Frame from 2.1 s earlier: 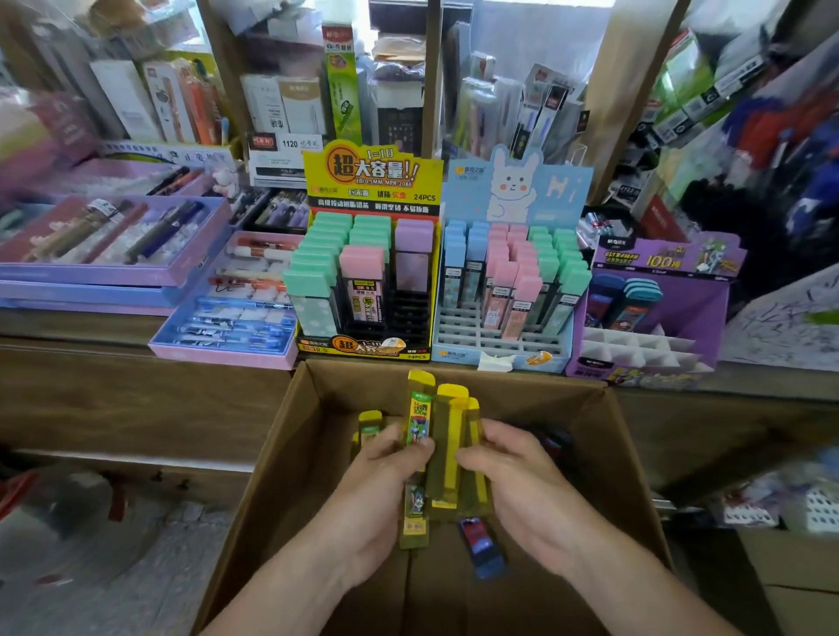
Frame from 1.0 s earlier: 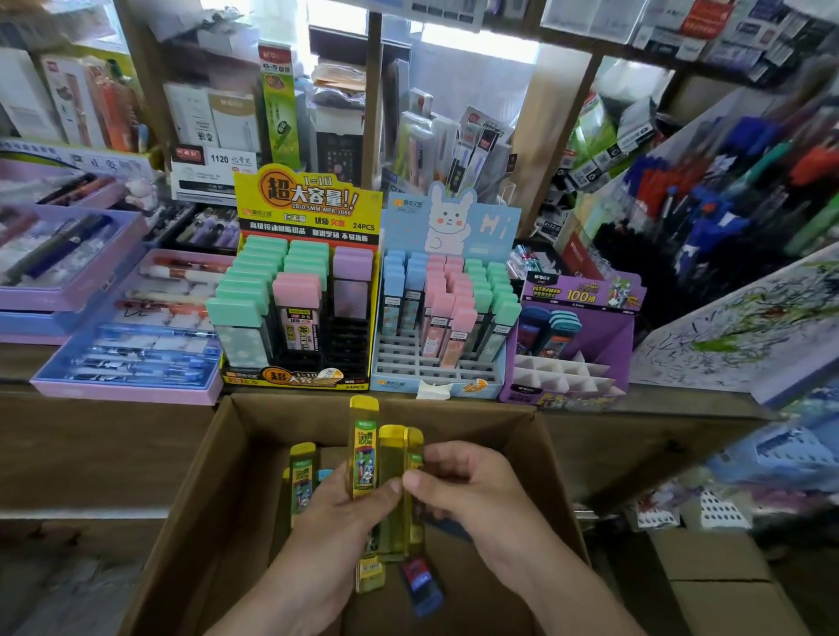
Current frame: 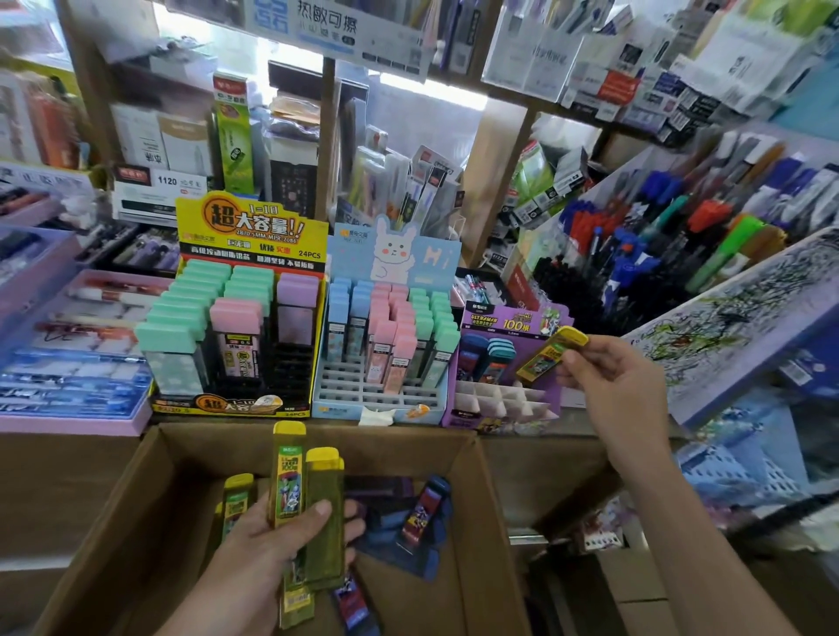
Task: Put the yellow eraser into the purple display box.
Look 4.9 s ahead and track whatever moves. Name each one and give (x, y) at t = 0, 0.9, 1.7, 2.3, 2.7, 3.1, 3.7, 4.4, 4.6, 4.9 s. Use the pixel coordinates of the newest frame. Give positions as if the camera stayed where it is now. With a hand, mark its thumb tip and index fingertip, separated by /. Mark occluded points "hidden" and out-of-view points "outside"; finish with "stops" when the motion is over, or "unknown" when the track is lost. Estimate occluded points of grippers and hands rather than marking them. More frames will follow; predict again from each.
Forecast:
yellow eraser case: (551, 355) (516, 359) (515, 360) (515, 360) (515, 360) (515, 360) (515, 360) hidden hidden hidden
yellow eraser case: (324, 517) (321, 515) (323, 513) (340, 505) (338, 507) (357, 490) (544, 354) (516, 364) stops
yellow eraser case: (296, 587) (295, 584) (295, 592) (300, 595) (290, 605) (290, 602) stops
left hand: (332, 517)/(336, 490) (332, 513)/(335, 490) (339, 515)/(337, 489) (332, 497)/(346, 492) (345, 519)/(337, 487) (328, 496)/(329, 484) stops
right hand: (568, 356)/(566, 345) (527, 355)/(529, 387) (376, 448)/(375, 454) (362, 465)/(355, 456) (353, 462)/(335, 464) (372, 463)/(367, 469) (563, 360)/(562, 349) (528, 365)/(527, 389) (528, 366)/(527, 379) (494, 381)/(492, 381)

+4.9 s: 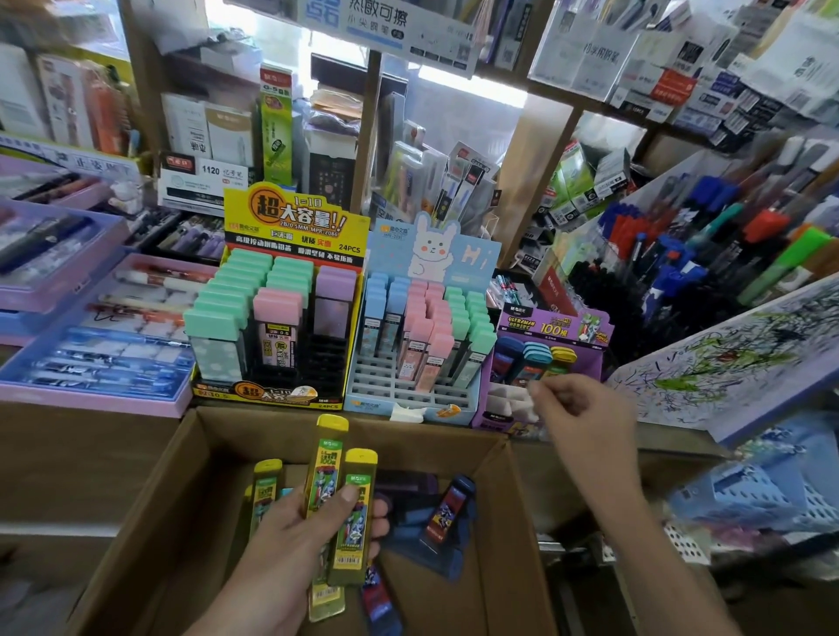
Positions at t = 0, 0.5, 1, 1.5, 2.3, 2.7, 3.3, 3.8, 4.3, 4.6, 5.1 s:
yellow eraser case: (353, 517) (358, 522) (449, 456) (585, 367) (556, 374) (557, 373) (557, 373) (557, 373) hidden hidden hidden
yellow eraser case: (326, 472) (331, 473) (328, 475) (342, 482) (341, 482) (348, 480) (365, 483) (479, 418) (580, 371) (565, 381) (556, 382)
yellow eraser case: (326, 590) (327, 597) (327, 568) (326, 565) (325, 567) (326, 565) (329, 559) stops
left hand: (357, 494)/(366, 486) (361, 496)/(367, 484) (340, 478)/(361, 502) (351, 490)/(364, 503) (350, 491)/(365, 505) (356, 493)/(369, 504) (370, 512)/(378, 509) (354, 496)/(367, 509) (347, 496)/(351, 499) (350, 497)/(354, 502) (355, 498)/(360, 505)
right hand: (531, 386)/(529, 386) (370, 467)/(371, 474) (468, 429)/(465, 428) (609, 365)/(610, 351) (568, 372)/(572, 374) (572, 369)/(579, 374) (383, 454)/(381, 441) (503, 406)/(504, 394) (604, 367)/(604, 353) (580, 377)/(582, 362) (573, 372)/(578, 381)

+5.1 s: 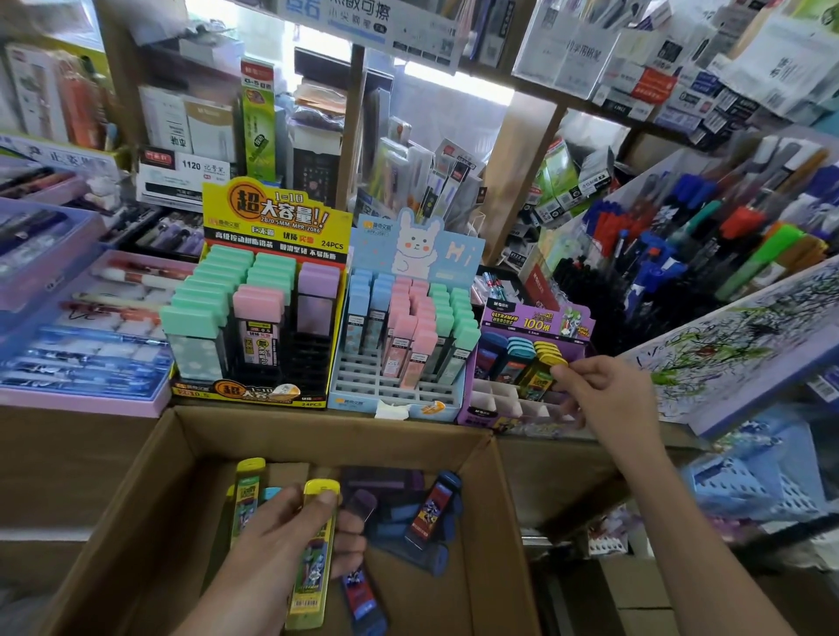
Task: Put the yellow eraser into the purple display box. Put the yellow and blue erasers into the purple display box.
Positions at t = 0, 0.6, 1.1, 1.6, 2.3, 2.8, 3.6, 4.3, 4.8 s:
yellow eraser case: (312, 555) (322, 554) (324, 558) (451, 452) (564, 366) (541, 380) stops
yellow eraser case: (248, 500) (248, 500) (248, 500) (248, 500) (248, 500) (248, 500) (248, 500) (264, 519) (307, 518)
yellow eraser case: hidden (220, 541) (220, 541) (220, 541) (220, 541) (220, 541) (230, 564) (237, 583) (294, 583)
light blue eraser case: (271, 494) (271, 494) (271, 494) (271, 494) (271, 494) (271, 494) (271, 494) (280, 574) (331, 566)
left hand: (338, 496)/(344, 503) (344, 503)/(354, 501) (350, 511)/(363, 503) (367, 575)/(354, 552) (365, 591)/(351, 562) (364, 589)/(357, 538) (296, 552)/(293, 523) (267, 518)/(256, 508) (308, 522)/(305, 502)
right hand: (556, 368)/(561, 376) (405, 464)/(399, 469) (358, 493)/(351, 487) (486, 435)/(479, 426) (605, 355)/(596, 344) (568, 375)/(561, 370) (339, 514)/(332, 493) (307, 514)/(298, 509) (308, 528)/(307, 511)

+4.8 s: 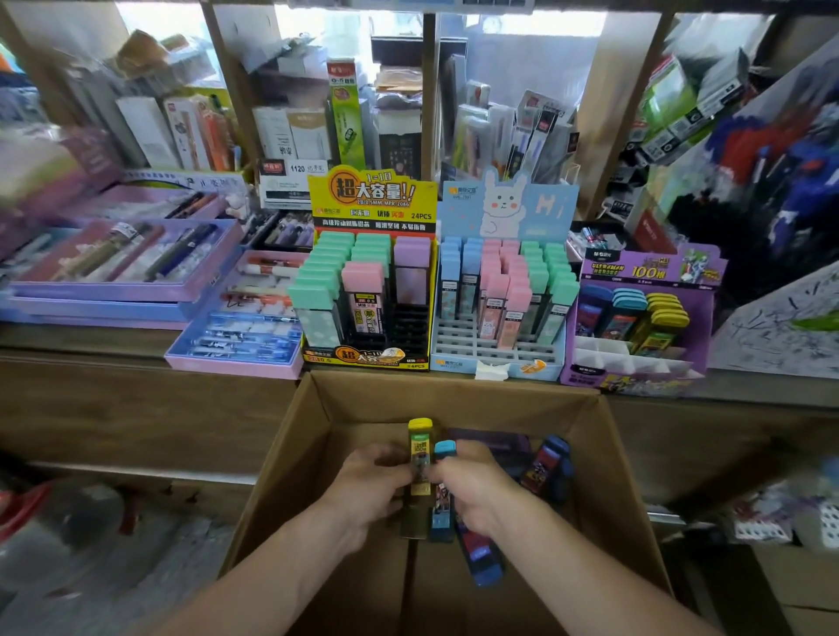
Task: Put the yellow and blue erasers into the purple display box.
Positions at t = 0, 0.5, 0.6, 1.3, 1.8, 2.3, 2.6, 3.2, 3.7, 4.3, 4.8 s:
yellow eraser case: (419, 459) (440, 414) (443, 409) (448, 418) (444, 419) (447, 421) (449, 420) (461, 417) (462, 418) (542, 375) (703, 318)
yellow eraser case: (414, 517) (433, 484) (436, 483) (430, 473) (428, 470) (430, 470) (431, 470) (437, 439) (433, 451) (430, 459) (434, 459)
light blue eraser case: (443, 492) (464, 451) (473, 445) (626, 322) (631, 309) (625, 316) stops
left hand: (421, 470)/(417, 453) (455, 422)/(453, 427) (456, 419)/(452, 421) (460, 434)/(464, 424) (457, 435)/(458, 422) (458, 436)/(459, 422) (460, 441)/(462, 426) (472, 448)/(476, 435) (475, 444)/(475, 429) (447, 427)/(463, 429) (450, 436)/(462, 433)
right hand: (422, 476)/(420, 461) (458, 414)/(438, 414) (472, 408)/(451, 408) (642, 317)/(640, 296) (654, 298)/(647, 285) (658, 295)/(643, 295) (638, 299)/(636, 301) (564, 338)/(556, 326) (502, 371)/(487, 362) (573, 349)/(561, 341) (741, 306)/(743, 291)

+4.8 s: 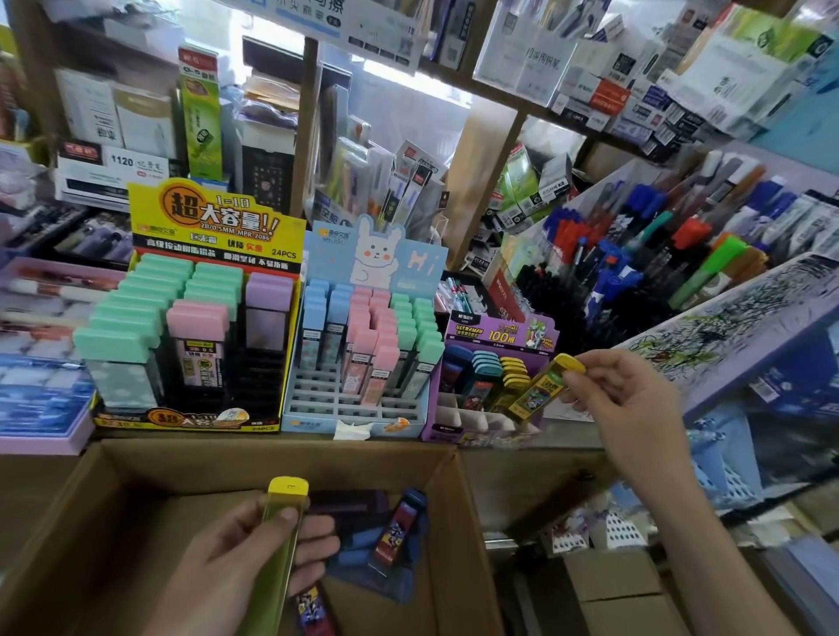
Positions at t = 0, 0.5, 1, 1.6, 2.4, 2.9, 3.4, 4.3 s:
yellow eraser case: (544, 388) (516, 398) (507, 399) (504, 397) (504, 397) hidden hidden hidden
yellow eraser case: (275, 557) (278, 543) (287, 535) (303, 528) (346, 526) (500, 421) (545, 404) (531, 404)
left hand: (299, 520)/(313, 512) (309, 531)/(323, 528) (306, 531)/(320, 526) (317, 535)/(325, 526) (319, 538)/(316, 545) (306, 550)/(305, 548) (308, 550)/(309, 545) (308, 548)/(311, 545)
right hand: (570, 377)/(572, 365) (543, 385)/(538, 373) (524, 392)/(532, 383) (494, 425)/(497, 422) (362, 481)/(360, 478) (522, 419)/(517, 414) (572, 391)/(570, 378) (525, 394)/(546, 384)

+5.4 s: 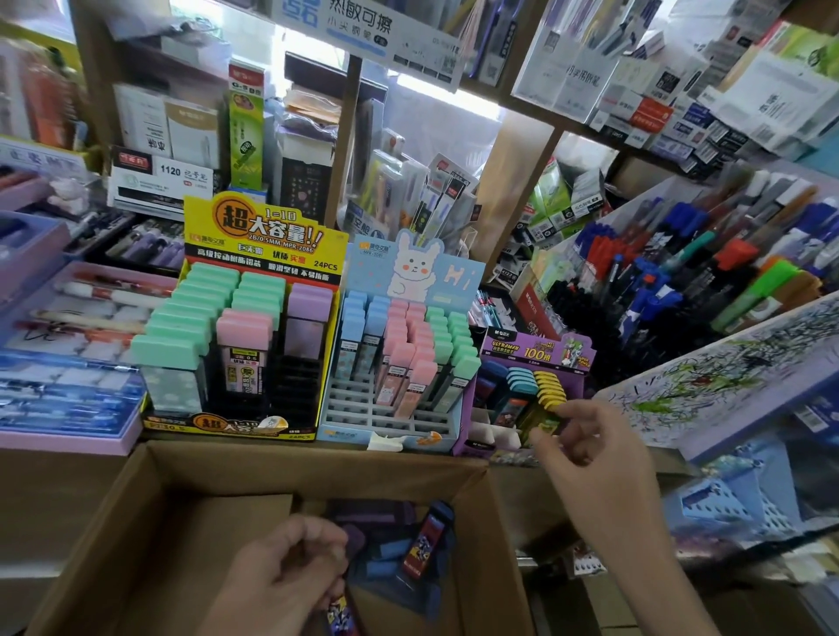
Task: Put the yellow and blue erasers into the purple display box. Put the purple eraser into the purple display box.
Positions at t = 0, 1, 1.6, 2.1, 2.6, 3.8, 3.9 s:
dark blue eraser case: (341, 616) outside (391, 606) (381, 596) outside (372, 563) (384, 552)
purple eraser case: (351, 542) (351, 542) (343, 543) (368, 524) (360, 551) (339, 520) (345, 510)
left hand: (343, 563)/(346, 559) (308, 613)/(327, 565) (341, 549)/(337, 555) (362, 537)/(354, 532) (368, 589)/(356, 567) (371, 534)/(382, 501) (377, 510)/(389, 485)
right hand: (528, 430)/(552, 415) outside/(363, 604) (391, 593)/(390, 574) (393, 567)/(388, 556) (365, 605)/(371, 565) (372, 510)/(364, 492) (381, 496)/(373, 484)

